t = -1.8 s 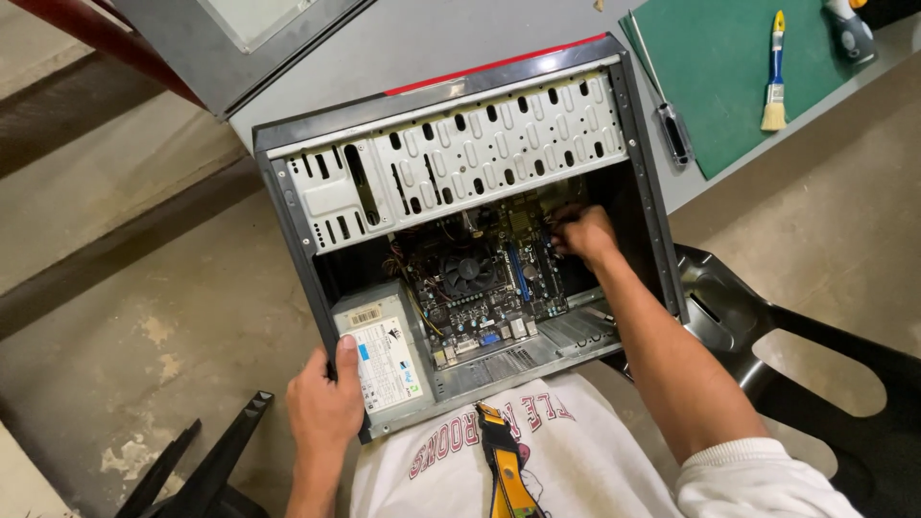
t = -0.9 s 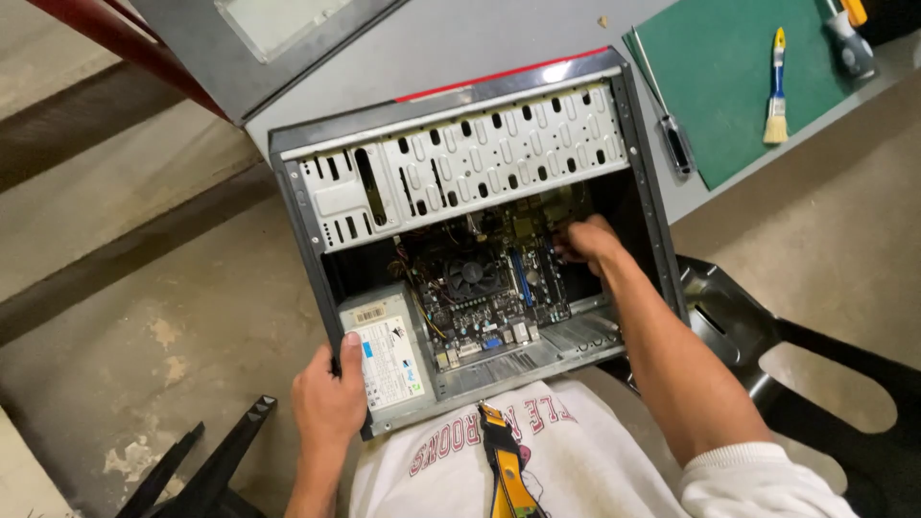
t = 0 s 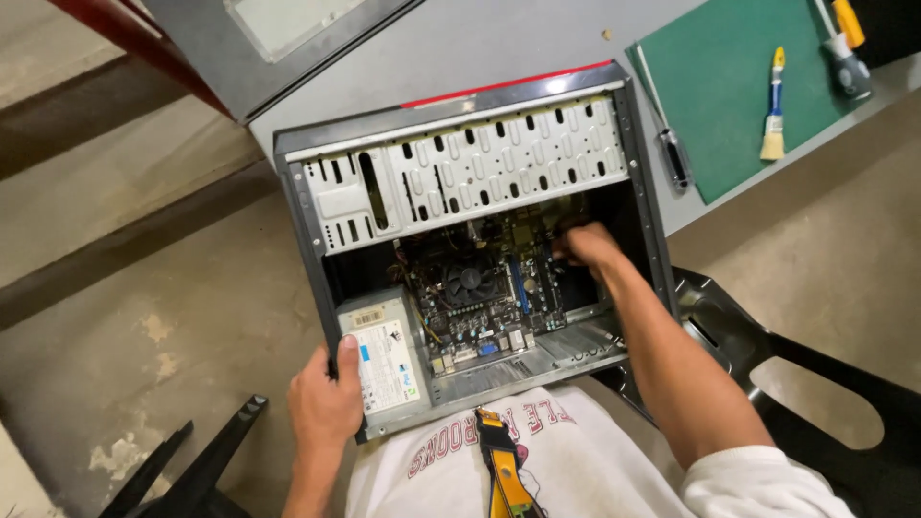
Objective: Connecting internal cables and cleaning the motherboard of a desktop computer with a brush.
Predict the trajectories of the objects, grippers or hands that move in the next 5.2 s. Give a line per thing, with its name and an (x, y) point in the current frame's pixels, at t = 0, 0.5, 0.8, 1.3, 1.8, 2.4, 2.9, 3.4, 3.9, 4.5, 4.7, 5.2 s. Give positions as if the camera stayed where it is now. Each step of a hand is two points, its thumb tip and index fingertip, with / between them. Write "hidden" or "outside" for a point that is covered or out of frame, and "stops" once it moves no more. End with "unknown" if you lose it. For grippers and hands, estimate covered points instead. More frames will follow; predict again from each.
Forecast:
open desktop computer case: (472, 252) (472, 256) (475, 256) (471, 254) (471, 253) (478, 257) (473, 253) (478, 254) (478, 257) (480, 258) (483, 257) (491, 253)
left hand: (350, 340)/(351, 374) (350, 339)/(344, 379) (351, 339)/(346, 375) (348, 339)/(338, 381) (347, 338)/(346, 373) (351, 336)/(354, 361) (350, 336)/(353, 363) (351, 336)/(354, 353) (351, 337)/(356, 347) (351, 336)/(355, 349) (351, 336)/(354, 359) (358, 329)/(354, 365)
right hand: (559, 243)/(553, 244) (559, 248)/(557, 255) (581, 237)/(568, 228) (557, 235)/(551, 240) (561, 242)/(550, 244) (570, 241)/(557, 240) (565, 237)/(555, 243) (579, 230)/(568, 228) (560, 220)/(555, 225) (564, 237)/(550, 236) (553, 237)/(544, 240) (558, 235)/(574, 230)

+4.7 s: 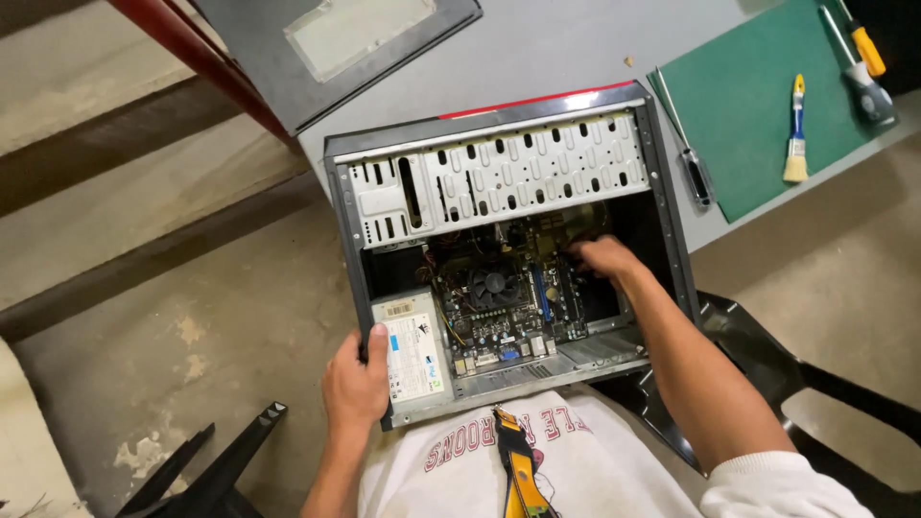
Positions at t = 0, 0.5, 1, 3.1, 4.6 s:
open desktop computer case: (507, 256) (518, 249) stops
left hand: (379, 328)/(379, 353) (386, 321)/(380, 358) (334, 341)/(352, 366) (52, 388)/(62, 316) (331, 188)/(275, 171)
right hand: (574, 248)/(565, 252) (579, 245)/(595, 242) (493, 324)/(486, 314) outside/(146, 452) (658, 178)/(701, 130)

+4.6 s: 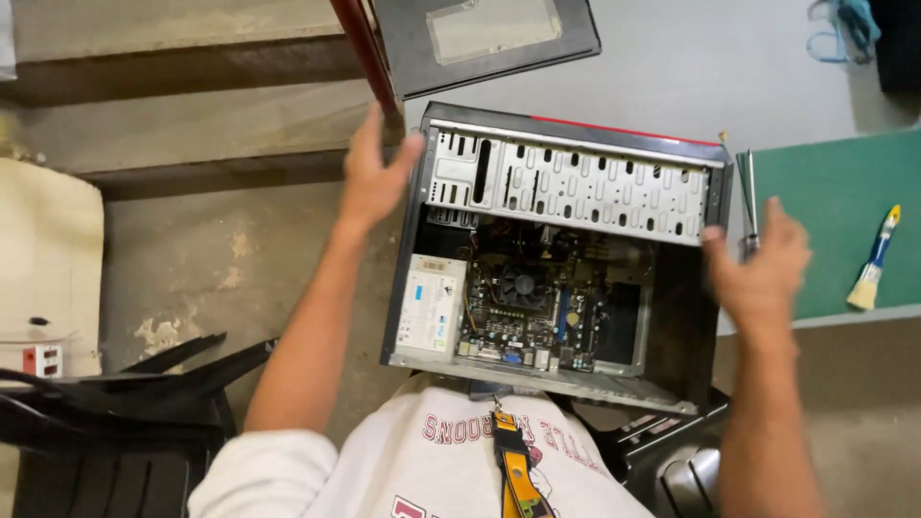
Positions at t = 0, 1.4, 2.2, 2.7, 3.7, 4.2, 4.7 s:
left hand: (414, 136)/(375, 110) (455, 119)/(424, 101) (456, 118)/(424, 103) (456, 118)/(425, 102) (462, 120)/(432, 104) stops
right hand: (706, 235)/(762, 205) (686, 236)/(700, 224) (699, 234)/(733, 211) (677, 244)/(706, 219) (640, 246)/(668, 217) (628, 244)/(654, 217) (617, 249)/(645, 219)

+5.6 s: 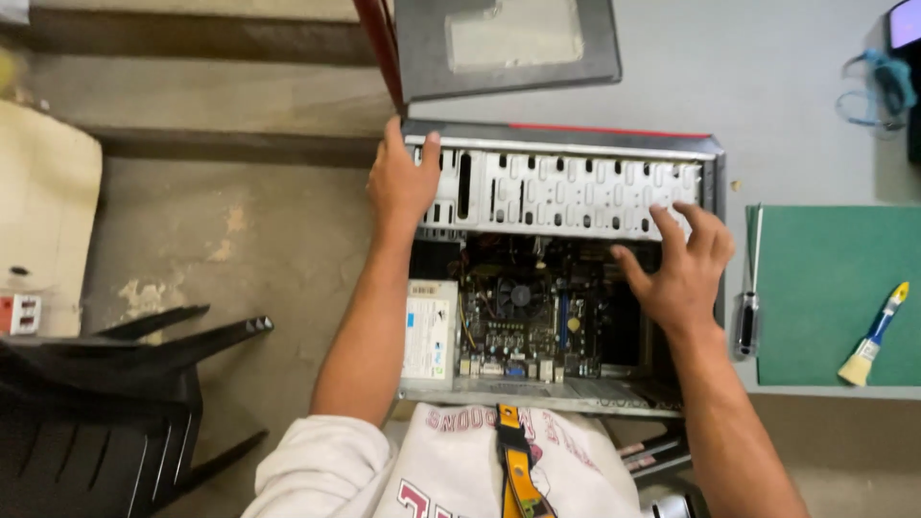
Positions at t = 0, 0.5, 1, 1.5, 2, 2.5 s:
open desktop computer case: (554, 270) (535, 263) stops
blue and yellow paintbrush: (875, 334) (875, 334) (875, 334) (878, 325) (878, 330) (832, 344)
left hand: (434, 137)/(400, 123) (426, 134)/(394, 121) (485, 205)/(481, 178) (499, 227)/(490, 215) (455, 169)/(429, 134) (453, 165)/(428, 128)
right hand: (615, 254)/(645, 217) (616, 256)/(633, 224) (683, 282)/(692, 262) (848, 335)/(864, 332) (857, 328)/(887, 338) (818, 337)/(828, 343)

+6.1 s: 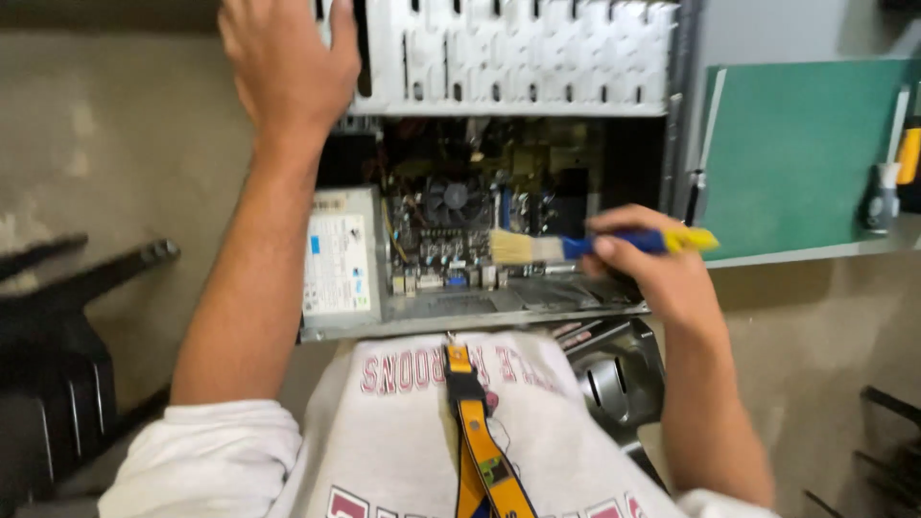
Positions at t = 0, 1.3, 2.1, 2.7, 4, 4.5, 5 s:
blue and yellow paintbrush: (602, 246) (406, 386) (414, 375) (479, 360) (371, 409) (417, 387) (373, 377)
left hand: (345, 1)/outside (411, 276)/(396, 244) (406, 282)/(392, 254) (405, 282)/(390, 257) (400, 289)/(388, 269) stops
right hand: (595, 255)/(596, 243) (413, 389)/(409, 373) (424, 376)/(433, 362) (479, 369)/(488, 352) (390, 414)/(381, 418) (395, 404)/(403, 377) (358, 389)/(364, 360)

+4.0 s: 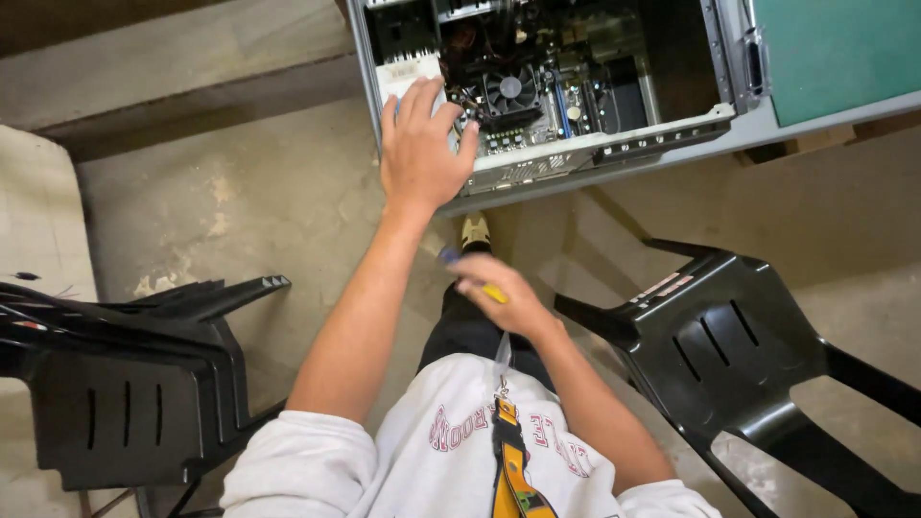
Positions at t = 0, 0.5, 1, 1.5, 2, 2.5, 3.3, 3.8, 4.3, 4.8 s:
open desktop computer case: (544, 60) (544, 60) (544, 60) (544, 60) (536, 31) (539, 21) (535, 35) (533, 32) (526, 36) (526, 42)
blue and yellow paintbrush: (463, 269) (503, 245) (462, 255) (447, 265) (474, 248) (458, 252) (444, 261) (728, 184) (696, 188) (753, 194)
left hand: (471, 125)/(459, 116) (475, 130)/(457, 116) (474, 132)/(458, 120) (464, 131)/(455, 103) (373, 79)/(342, 63) (378, 75)/(362, 74) (374, 76)/(356, 78) (381, 74)/(367, 75) stops
right hand: (482, 271)/(474, 280) (485, 263)/(489, 237) (450, 268)/(451, 239) (436, 277)/(434, 253) (471, 269)/(469, 243) (451, 282)/(448, 254) (435, 285)/(429, 264) (742, 179)/(758, 162) (726, 182)/(717, 175) (747, 185)/(742, 177)

